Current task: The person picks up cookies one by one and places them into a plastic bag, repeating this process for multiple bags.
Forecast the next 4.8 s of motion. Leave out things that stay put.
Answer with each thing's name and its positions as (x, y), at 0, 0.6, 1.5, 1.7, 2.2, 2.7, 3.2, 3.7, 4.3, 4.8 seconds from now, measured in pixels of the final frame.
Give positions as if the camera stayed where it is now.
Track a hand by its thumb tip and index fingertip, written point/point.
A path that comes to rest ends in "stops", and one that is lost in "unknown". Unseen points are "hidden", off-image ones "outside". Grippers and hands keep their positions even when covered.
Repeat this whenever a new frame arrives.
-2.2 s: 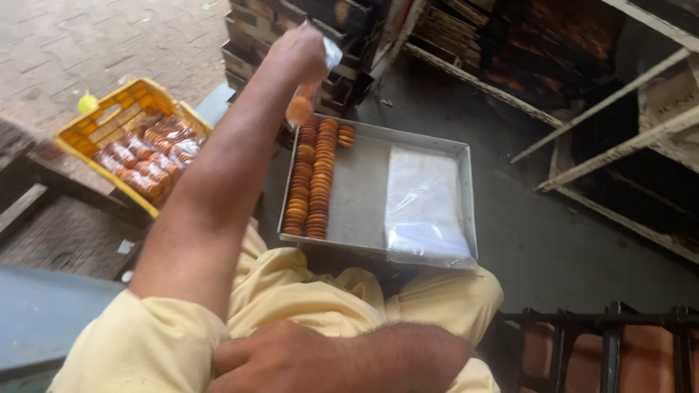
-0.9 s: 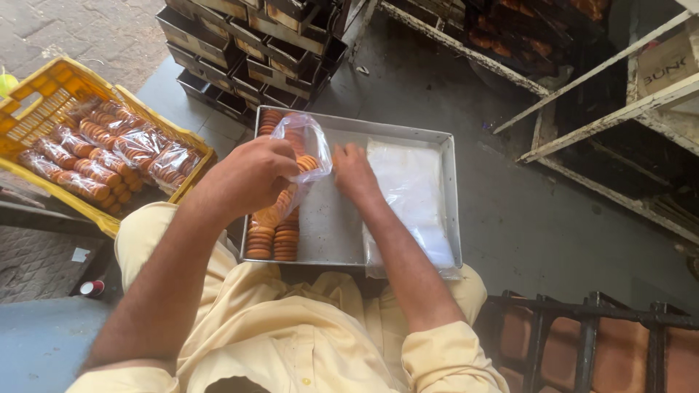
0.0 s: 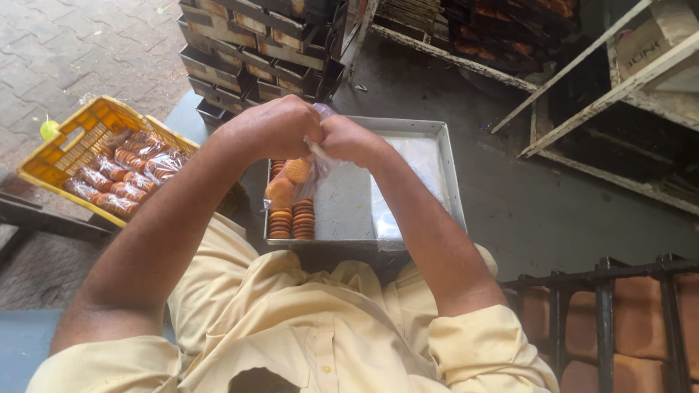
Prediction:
clear plastic bag of cookies: (297, 169) (276, 155) (288, 159) (293, 158) (300, 163) (301, 183) (296, 199) (292, 179) (271, 167) (272, 167)
small stack of round cookies: (294, 197) (294, 197) (306, 197) (319, 201) (345, 186) (323, 155) hidden hidden hidden hidden
left hand: (301, 155)/(318, 146) (275, 152)/(283, 142) (280, 157)/(290, 151) (286, 157)/(296, 151) (295, 161)/(307, 156) (303, 176)/(323, 170) (305, 178)/(321, 174) (281, 175)/(287, 168) (260, 171)/(259, 163) (266, 175)/(265, 169)
right hand: (303, 148)/(302, 143) (312, 193)/(308, 179) (310, 200)/(314, 189) (327, 197)/(331, 186) (344, 192)/(348, 176) (325, 159)/(327, 147) (311, 179)/(308, 176) (336, 139)/(342, 129) (319, 192)/(317, 173) (288, 217)/(290, 195)

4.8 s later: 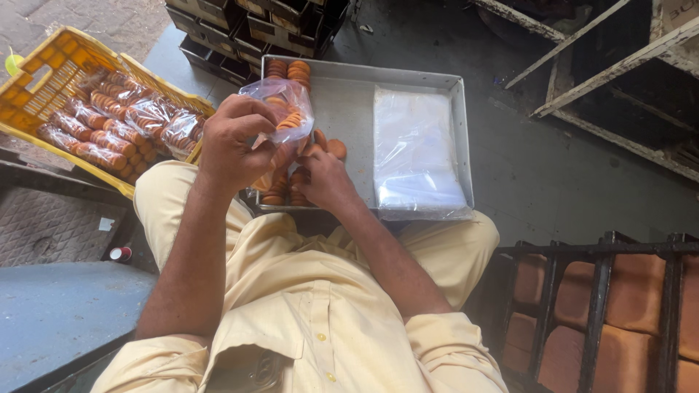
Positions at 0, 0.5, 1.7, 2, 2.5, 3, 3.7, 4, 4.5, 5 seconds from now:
clear plastic bag of cookies: (278, 131) (276, 135) (320, 152) (324, 162) (332, 157) (308, 142) (266, 120) (271, 127) (300, 144) (294, 161)
small stack of round cookies: (300, 178) (311, 159) (385, 114) (373, 130) hidden hidden hidden hidden hidden hidden
small stack of round cookies: hidden hidden hidden hidden hidden hidden (299, 133) (315, 122) (311, 103) hidden
left hand: (271, 139)/(271, 133) (271, 141)/(271, 136) (314, 148)/(325, 145) (313, 149)/(327, 145) (322, 149)/(325, 146) (299, 136)/(296, 136) (245, 123)/(243, 125) (256, 124)/(253, 125) (288, 129)/(311, 118) (297, 133)/(310, 125)
right hand: (294, 183)/(296, 159) (311, 165)/(317, 147) (385, 115)/(378, 96) (352, 134)/(346, 120) (349, 128)/(365, 119) (322, 88)/(334, 80) (308, 144)/(305, 123) (316, 131)/(325, 107) (316, 108)/(313, 92) (316, 118)/(312, 114)

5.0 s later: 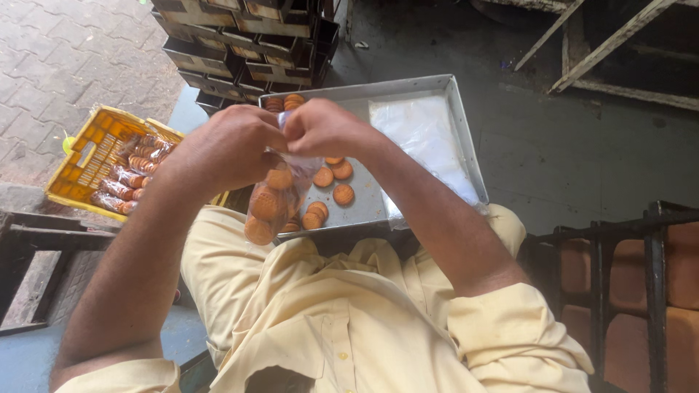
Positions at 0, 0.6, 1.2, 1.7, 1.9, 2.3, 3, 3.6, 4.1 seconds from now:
clear plastic bag of cookies: (278, 188) (274, 170) (298, 189) (305, 191) (300, 188) (324, 190) (333, 175) (346, 148) (359, 164)
pair of round cookies: (339, 165) (329, 162) (313, 161) hidden hidden hidden hidden hidden hidden
left hand: (272, 162)/(283, 152) (262, 163)/(271, 158) (297, 174)/(310, 169) (306, 172)/(318, 168) (296, 174)/(300, 169) (309, 183)/(308, 180) (326, 151)/(327, 144) (317, 151)/(334, 133) (328, 151)/(312, 156)
right hand: (295, 142)/(291, 138) (340, 170)/(326, 156) (315, 153)/(312, 145) (306, 161)/(309, 156) (326, 173)/(328, 167) (348, 184)/(351, 164) (339, 144)/(336, 144) (369, 137)/(359, 131) (397, 148)/(391, 149)

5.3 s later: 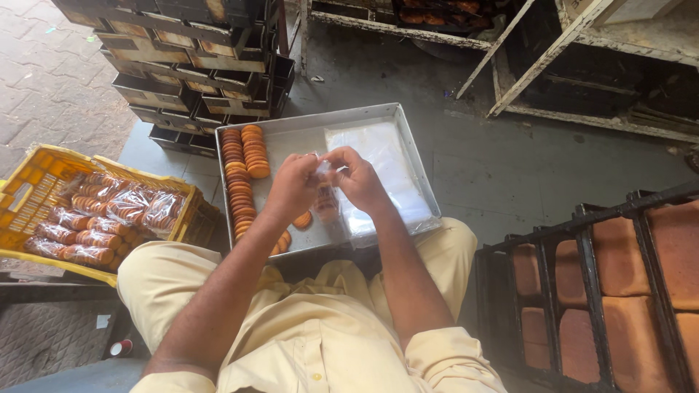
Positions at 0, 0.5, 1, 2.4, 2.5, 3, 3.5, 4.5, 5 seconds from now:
clear plastic bag of cookies: (324, 199) (327, 215) (322, 207) (328, 204) (327, 203) (317, 205) (318, 203) (321, 201) (304, 183)
left hand: (318, 178)/(321, 167) (326, 178)/(315, 178) (320, 172)/(311, 174) (327, 189)/(329, 184) (322, 188)/(325, 184) (321, 180)/(317, 183) (323, 178)/(323, 181) (315, 188)/(313, 175) (309, 193)/(289, 170)
right hand: (327, 170)/(326, 164) (326, 182)/(323, 173) (330, 185)/(326, 171) (333, 173)/(335, 176) (331, 175)/(333, 177) (324, 187)/(321, 179) (332, 186)/(330, 180) (333, 188)/(336, 186) (352, 199)/(356, 188)

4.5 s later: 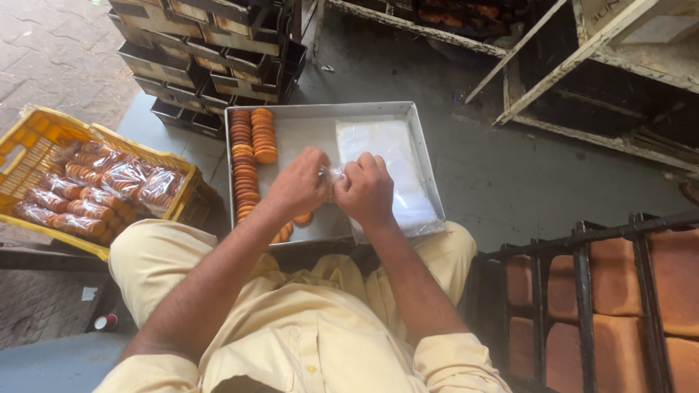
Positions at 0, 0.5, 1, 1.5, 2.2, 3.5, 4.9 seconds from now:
clear plastic bag of cookies: (331, 188) (311, 169) (124, 153) (144, 187) (171, 179) stops
left hand: (325, 174)/(324, 160) (320, 178)/(301, 154) (128, 154)/(119, 168) (150, 189)/(144, 202) (200, 183)/(171, 206) (265, 123)/(227, 104) (269, 130)/(234, 112)
right hand: (344, 176)/(348, 174) (363, 189)/(368, 178) (333, 233)/(336, 217) (353, 243)/(361, 227) (349, 237)/(357, 221) (340, 217)/(346, 206) outside

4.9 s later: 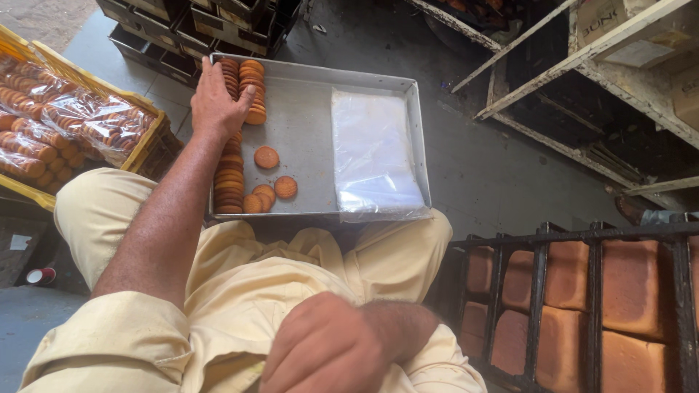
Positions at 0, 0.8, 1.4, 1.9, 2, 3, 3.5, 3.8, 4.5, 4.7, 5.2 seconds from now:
empty clear plastic bag: (375, 151) (375, 151) (375, 151) (375, 149) (373, 147) (411, 101) (356, 140) (351, 146) (358, 160) (362, 161) (343, 165)
left hand: (251, 90)/(213, 63) (249, 84)/(214, 60) (249, 85)/(216, 61) (250, 85)/(217, 62) (249, 88)/(216, 65) (311, 131)/(298, 106) (314, 149)/(316, 144) (303, 141)/(305, 154) (296, 152)/(312, 146) (297, 153)/(297, 137) (282, 130)/(284, 140)
right hand: outside/(287, 392) (343, 191)/(343, 183) (372, 150)/(381, 130) (377, 147)/(385, 127) (378, 146)/(384, 130) (417, 130)/(420, 132) (389, 155)/(395, 154) (367, 158)/(386, 144) (404, 146)/(400, 142) (404, 152)/(398, 149) (384, 155)/(381, 152)

